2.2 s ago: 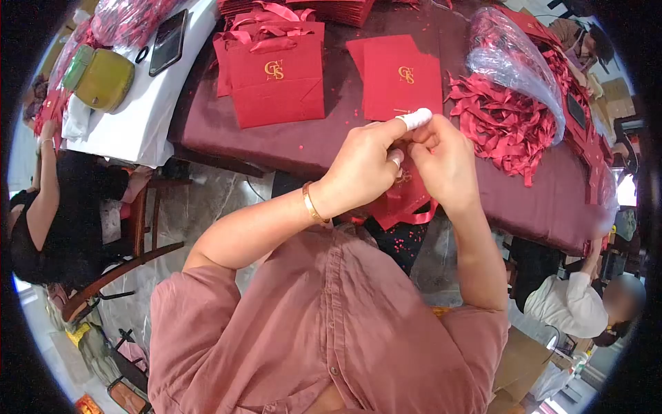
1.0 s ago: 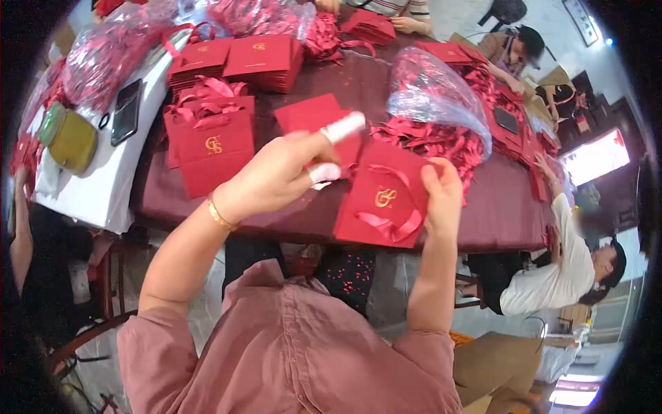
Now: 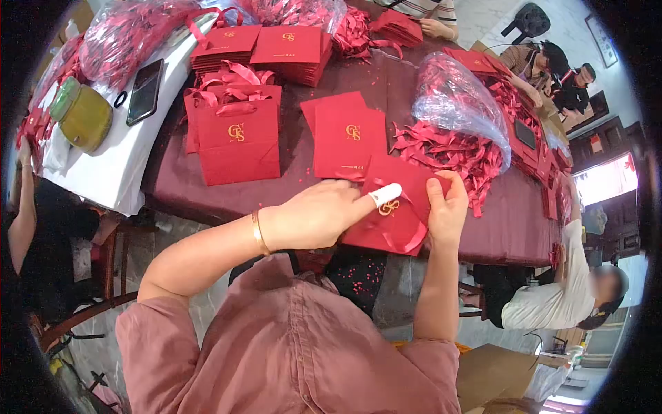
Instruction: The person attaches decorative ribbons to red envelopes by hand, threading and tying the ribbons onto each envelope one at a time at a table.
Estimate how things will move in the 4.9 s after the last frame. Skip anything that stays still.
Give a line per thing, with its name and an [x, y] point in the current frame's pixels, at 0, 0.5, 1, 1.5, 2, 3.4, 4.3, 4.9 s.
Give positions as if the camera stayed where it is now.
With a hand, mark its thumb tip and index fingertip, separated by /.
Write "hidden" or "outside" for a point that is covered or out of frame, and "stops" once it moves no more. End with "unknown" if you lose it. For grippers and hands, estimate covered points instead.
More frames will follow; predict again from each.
red paper gift bag with gold logo: [391, 205] [398, 199] [409, 205] [377, 190] [372, 196] [360, 209] [357, 210] [355, 215]
red satin ribbon: [409, 238] [384, 223] [348, 173] [387, 146] [386, 148] [371, 155] [375, 154] [367, 160]
red satin ribbon: hidden hidden hidden hidden [411, 151] [369, 196] stops
left hand: [348, 219]/[394, 185] [356, 168]/[360, 151] [333, 134]/[327, 143] [355, 184]/[360, 149] [340, 196]/[352, 159] [335, 191]/[340, 144] [334, 189]/[358, 165] [333, 196]/[352, 151]
right hand: [428, 179]/[433, 172] [438, 182]/[442, 177] [438, 206]/[435, 187] [372, 238]/[361, 206] [404, 170]/[400, 160] [353, 189]/[357, 187] [354, 191]/[356, 189] [354, 195]/[358, 191]

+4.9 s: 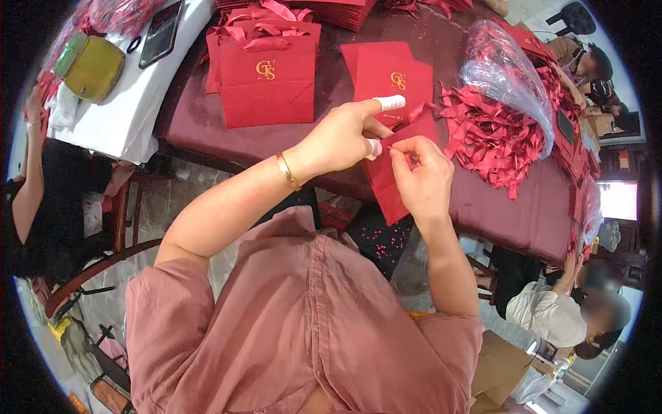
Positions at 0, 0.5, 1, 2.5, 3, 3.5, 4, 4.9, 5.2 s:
red paper gift bag with gold logo: [396, 174] [396, 178] [393, 182] [393, 187] [392, 183] [425, 153] [439, 163] [446, 163] [434, 164]
red satin ribbon: [416, 114] [415, 112] [415, 120] hidden hidden [428, 101] [404, 119] [419, 111] [407, 111]
red satin ribbon: [413, 160] [406, 157] [433, 163] [398, 177] [393, 174] [430, 136] [449, 143] [457, 145] [442, 147]
left hand: [373, 149]/[399, 102] [375, 150]/[394, 106] [370, 150]/[384, 117] [393, 155]/[421, 125] [399, 146]/[426, 107] [392, 118]/[404, 66] [386, 132]/[422, 103] [390, 131]/[401, 109] [398, 115]/[390, 111]
right hand: [397, 151]/[403, 148] [385, 150]/[396, 147] [462, 115]/[469, 123] [419, 149]/[415, 151] [410, 142]/[417, 147] [460, 141]/[455, 126] [473, 156]/[472, 140] [483, 162]/[483, 145] [472, 162]/[473, 143]

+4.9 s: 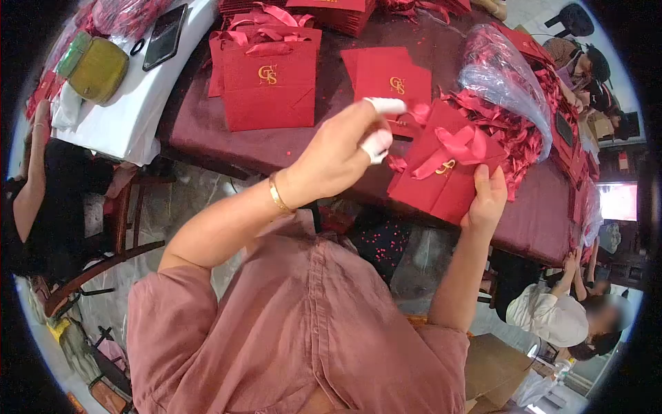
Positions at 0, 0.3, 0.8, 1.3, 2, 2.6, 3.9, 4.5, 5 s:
red paper gift bag with gold logo: [445, 166] [432, 167] [429, 167] [466, 154] [298, 86] [301, 57] [299, 68] stops
red paper gift bag with gold logo: [394, 91] [394, 91] [394, 91] [394, 91] [394, 91] [394, 91] [415, 104] [422, 151] [409, 162]
red satin ribbon: [417, 115] [406, 114] [410, 120] [413, 126] [263, 52] [271, 13] [264, 26] stops
red satin ribbon: [455, 148] [440, 150] [436, 150] [438, 97] [291, 51] [298, 22] [292, 34] stops
red satin ribbon: hidden hidden hidden hidden hidden hidden [457, 129] [430, 150] [427, 151]
left hand: [389, 135]/[399, 113] [396, 119]/[389, 115] [399, 112]/[384, 128] [350, 81]/[335, 61] [294, 138]/[313, 110] [288, 102]/[307, 73] [387, 86]/[401, 65] [396, 136]/[416, 96] [371, 146]/[406, 105]
right hand: [481, 164]/[481, 147] [470, 165]/[470, 146] [466, 165]/[468, 149] [496, 169]/[496, 154] [383, 137]/[394, 116] [404, 121]/[436, 98] [455, 143]/[458, 137] [422, 147]/[427, 145] [419, 145]/[424, 143]

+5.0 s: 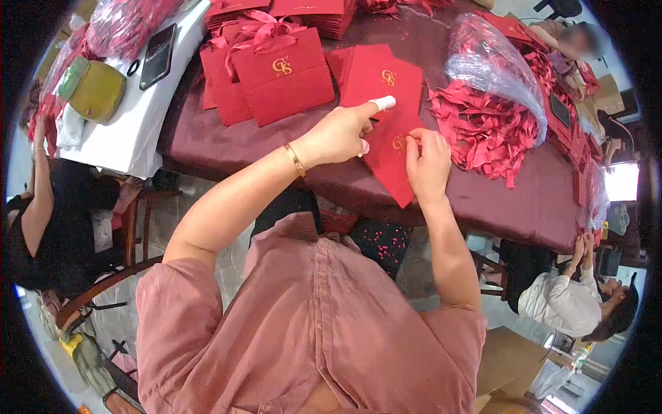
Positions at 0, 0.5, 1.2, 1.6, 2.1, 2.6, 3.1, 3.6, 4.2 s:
red paper gift bag with gold logo: [395, 155] [393, 156] [386, 159] [390, 162] [387, 162] [387, 166] [385, 170] [383, 173] [383, 177]
red satin ribbon: [416, 144] [404, 149] [385, 147] [405, 163] [417, 156] [404, 193] stops
left hand: [360, 144]/[390, 100] [363, 144]/[385, 100] [367, 148]/[395, 101] [361, 146]/[376, 110] [358, 146]/[368, 116] [373, 132]/[380, 101] [375, 139]/[389, 107] [377, 143]/[397, 105] [378, 149]/[397, 105]
right hand: [408, 139]/[413, 136] [390, 142]/[393, 138] [385, 142]/[390, 138] [423, 114]/[434, 114] [457, 117]/[462, 120] [401, 129]/[398, 132] [405, 132]/[408, 126] [401, 137]/[407, 139] [408, 138]/[415, 140]

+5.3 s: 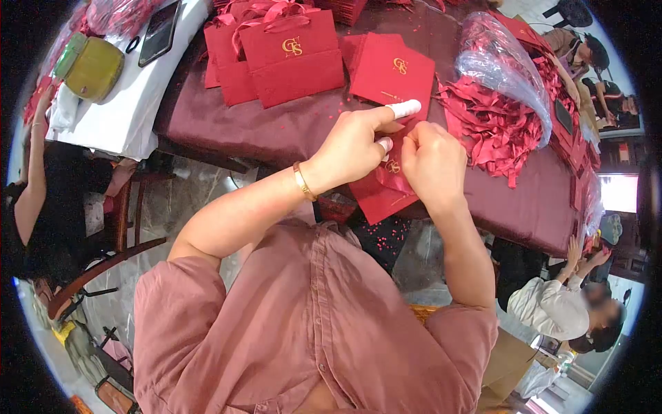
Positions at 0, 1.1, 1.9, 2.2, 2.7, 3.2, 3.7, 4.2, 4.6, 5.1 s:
red paper gift bag with gold logo: [388, 176] [412, 142] [432, 170] [429, 164] [424, 164] [423, 166] [418, 166] [448, 162] [398, 149] [398, 153]
red satin ribbon: [397, 184] [433, 165] [446, 198] [443, 196] [433, 197] [416, 189] [402, 191] [376, 122] [394, 90] [392, 86]
left hand: [382, 143]/[412, 104] [394, 102]/[402, 60] [395, 133]/[437, 103] [379, 166]/[417, 131] [377, 177]/[426, 135] [384, 167]/[423, 155] [382, 121]/[382, 115] [355, 80]/[346, 88] [370, 112]/[375, 70] [365, 137]/[371, 112]
right hand: [408, 138]/[416, 141] [460, 125]/[460, 116] [475, 141]/[478, 137] [471, 139]/[474, 135] [463, 142]/[467, 139] [460, 141]/[467, 141] [461, 145]/[465, 139] [477, 177]/[488, 159] [439, 161]/[429, 138] [444, 103]/[449, 103]

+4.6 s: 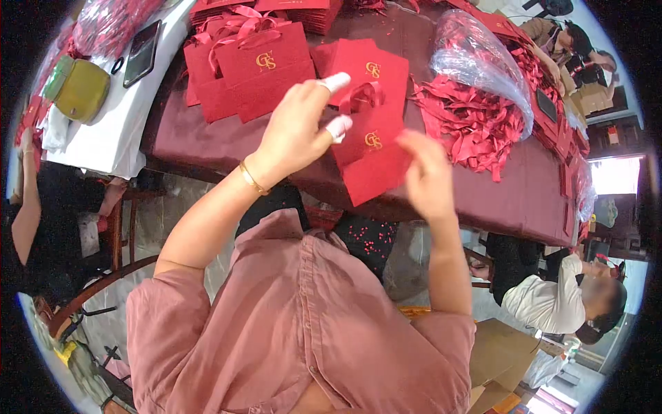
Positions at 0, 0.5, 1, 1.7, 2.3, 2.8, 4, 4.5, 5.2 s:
red paper gift bag with gold logo: [372, 153] [374, 157] [372, 164] [371, 169] [369, 167] [371, 168] [371, 159] [371, 160] [373, 167]
red satin ribbon: hidden [422, 95] [422, 100] [380, 157] [410, 159] [424, 166] [414, 180] [411, 177] [383, 194]
left hand: [341, 119]/[343, 78] [341, 144]/[344, 119] [346, 147]/[354, 114] [340, 143]/[355, 103] [343, 146]/[357, 107] [343, 150]/[360, 122] [345, 132]/[353, 100] [356, 123]/[364, 95] [364, 137]/[383, 93]
right hand: [416, 161]/[403, 140] [420, 103]/[425, 103] [421, 105]/[426, 101] [366, 150]/[371, 145] [368, 150]/[375, 152] [363, 153]/[371, 155] [437, 149]/[447, 161] [458, 144]/[461, 137] [389, 134]/[397, 137]

